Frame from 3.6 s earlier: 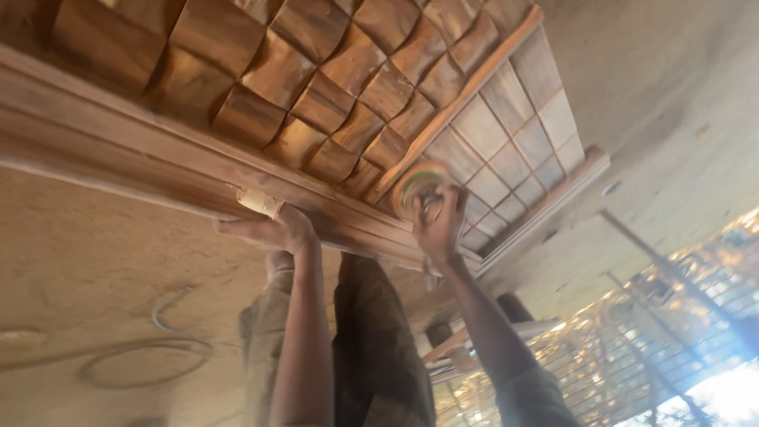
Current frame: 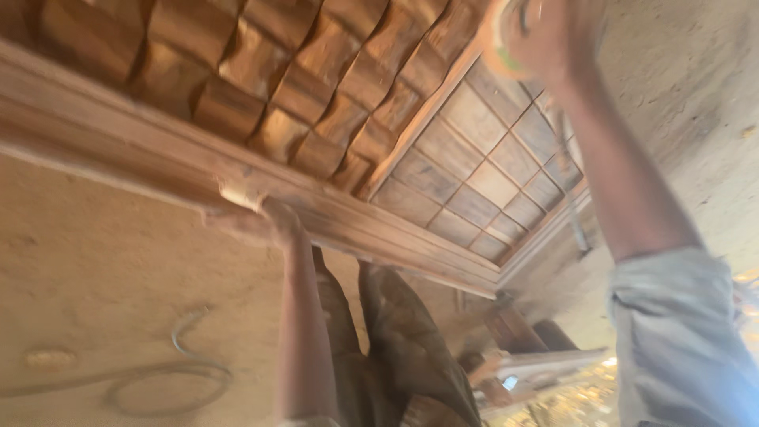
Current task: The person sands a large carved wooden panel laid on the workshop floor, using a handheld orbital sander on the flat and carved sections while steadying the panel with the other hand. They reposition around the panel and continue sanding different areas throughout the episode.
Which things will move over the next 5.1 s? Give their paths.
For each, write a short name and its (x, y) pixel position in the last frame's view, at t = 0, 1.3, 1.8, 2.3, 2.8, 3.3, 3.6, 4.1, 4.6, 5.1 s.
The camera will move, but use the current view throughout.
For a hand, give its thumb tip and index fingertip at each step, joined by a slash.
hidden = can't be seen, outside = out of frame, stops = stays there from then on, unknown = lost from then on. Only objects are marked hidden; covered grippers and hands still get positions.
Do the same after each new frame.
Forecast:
orbital sander with orange and green pad: (522, 30) hidden outside outside outside outside outside outside outside outside
left hand: (242, 174)/(184, 206) outside outside outside outside outside outside outside outside outside

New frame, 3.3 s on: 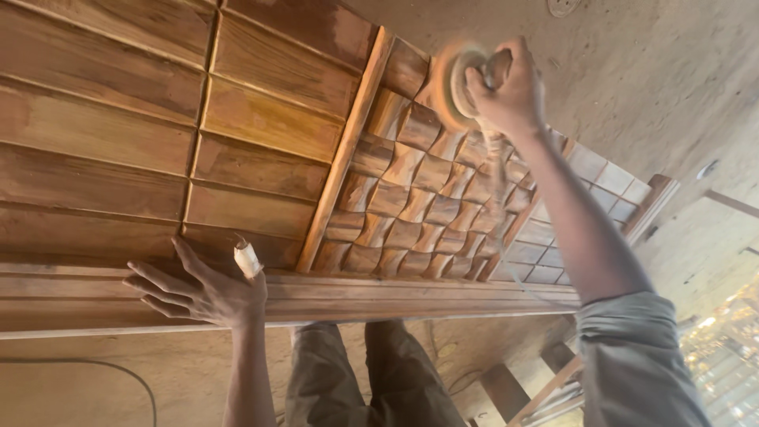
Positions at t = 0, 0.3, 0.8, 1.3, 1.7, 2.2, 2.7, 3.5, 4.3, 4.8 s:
orbital sander with orange and green pad: (474, 83) (424, 68) (416, 75) (447, 98) (420, 87) (444, 70) (433, 86) (416, 111) (419, 105) (371, 169)
left hand: (236, 231)/(163, 225) (232, 235)/(165, 231) (233, 233)/(161, 230) (235, 225)/(157, 217) (238, 224)/(160, 216) (238, 224)/(165, 220) (237, 224)/(158, 215) (239, 215)/(151, 206) (240, 216)/(153, 210) (235, 233)/(160, 227)
right hand: (470, 72)/(497, 46) (421, 69)/(450, 33) (411, 69)/(452, 36) (426, 108)/(450, 78) (402, 108)/(418, 53) (437, 65)/(466, 23) unknown

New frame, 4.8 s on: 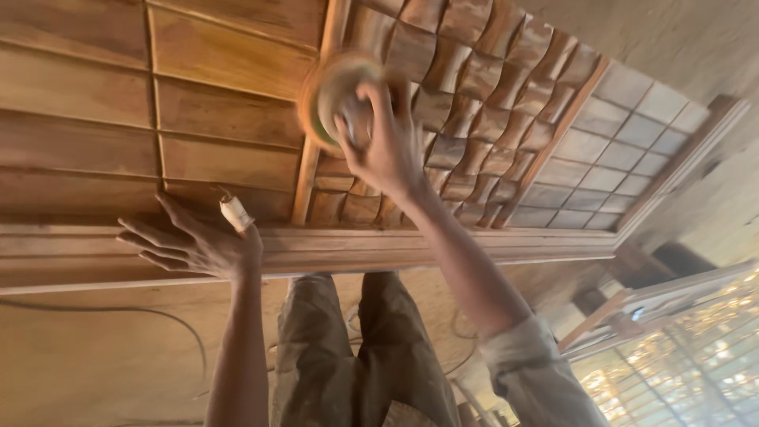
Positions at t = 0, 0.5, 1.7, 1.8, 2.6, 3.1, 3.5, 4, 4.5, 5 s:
orbital sander with orange and green pad: (350, 107) (367, 24) (357, 71) (356, 74) (376, 91) (376, 103) (384, 105) (393, 81) (395, 79) (400, 109)
left hand: (222, 187)/(147, 185) (223, 186)/(149, 185) (222, 178)/(139, 173) (225, 178)/(142, 179) (224, 179)/(140, 174) (215, 173)/(122, 168) (219, 170)/(132, 169) (231, 178)/(160, 180) (233, 171)/(167, 177) (234, 172)/(169, 179)
right hand: (339, 114)/(360, 88) outside unknown

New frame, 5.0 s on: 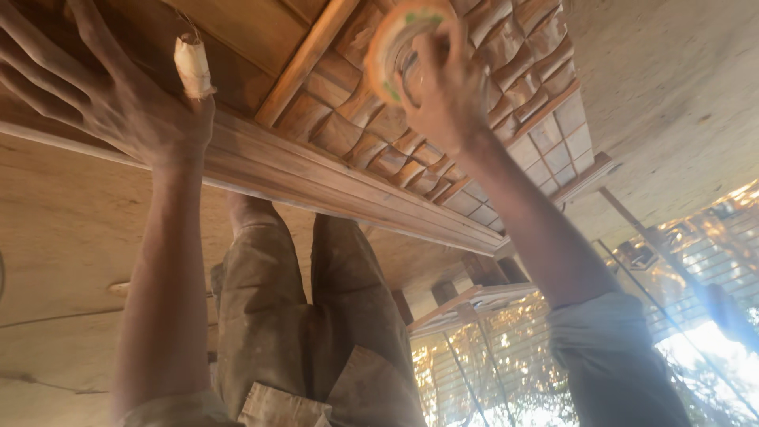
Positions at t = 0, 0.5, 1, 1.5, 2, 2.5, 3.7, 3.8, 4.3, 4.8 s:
orbital sander with orange and green pad: (415, 55) (390, 78) (383, 46) (391, 49) (389, 58) (392, 55) (331, 75) (347, 42) (359, 45) (341, 53)
left hand: (197, 37)/(75, 1) (200, 39)/(78, 5) (474, 93)/(447, 31) (458, 78)/(444, 45) (459, 82)/(438, 67) (464, 79)/(446, 63) (414, 124)/(405, 114) (418, 112)/(402, 102) (406, 96)/(394, 79) (395, 112)/(379, 93)
right hand: (400, 70)/(426, 44) (372, 93)/(395, 63) (376, 73)/(383, 37) (387, 77)/(391, 54) (383, 105)/(390, 78) (391, 107)/(398, 83) (321, 144)/(329, 121) (314, 122)/(324, 100) (331, 95)/(340, 73) (321, 108)/(339, 76)

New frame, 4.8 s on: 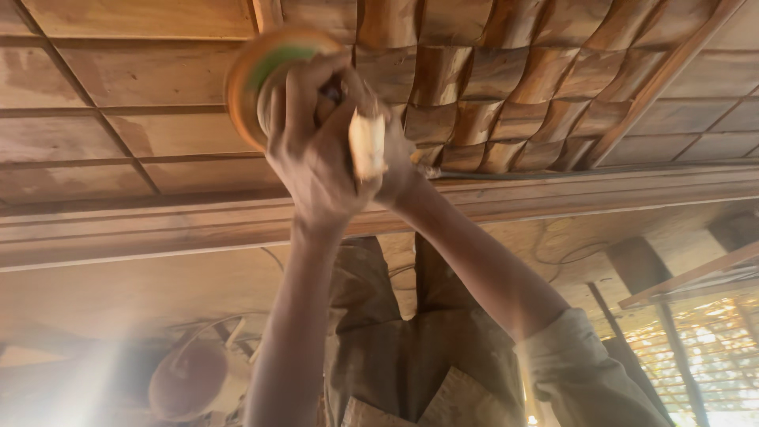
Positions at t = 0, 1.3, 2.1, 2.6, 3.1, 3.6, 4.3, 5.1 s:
orbital sander with orange and green pad: (296, 95) (343, 141) (398, 110) (390, 104) (338, 95) (343, 88) (424, 134) (321, 141)
left hand: (379, 128)/(368, 104) (381, 150)/(367, 110) (443, 115)/(428, 85) (419, 131)/(399, 104) (406, 146)/(366, 138) (403, 151)/(360, 141) (484, 164)/(445, 147) (340, 156)/(328, 156)
right hand: (318, 154)/(323, 109) (376, 189)/(387, 140) (421, 168)/(425, 91) (423, 140)/(433, 87) (359, 123)/(345, 92) (372, 121)/(358, 100) (443, 156)/(430, 113) (352, 170)/(340, 148)

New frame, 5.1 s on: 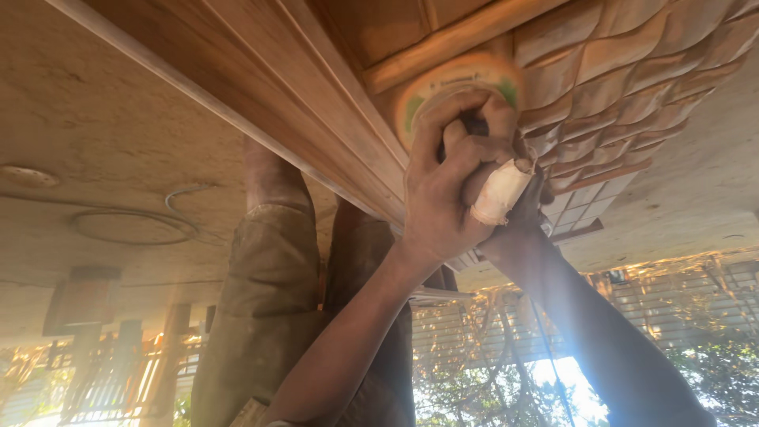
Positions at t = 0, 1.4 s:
orbital sander with orange and green pad: (465, 119) (399, 150)
left hand: (525, 171)/(506, 157) (447, 226)/(439, 182)
right hand: (442, 160)/(452, 132) (314, 155)/(367, 145)

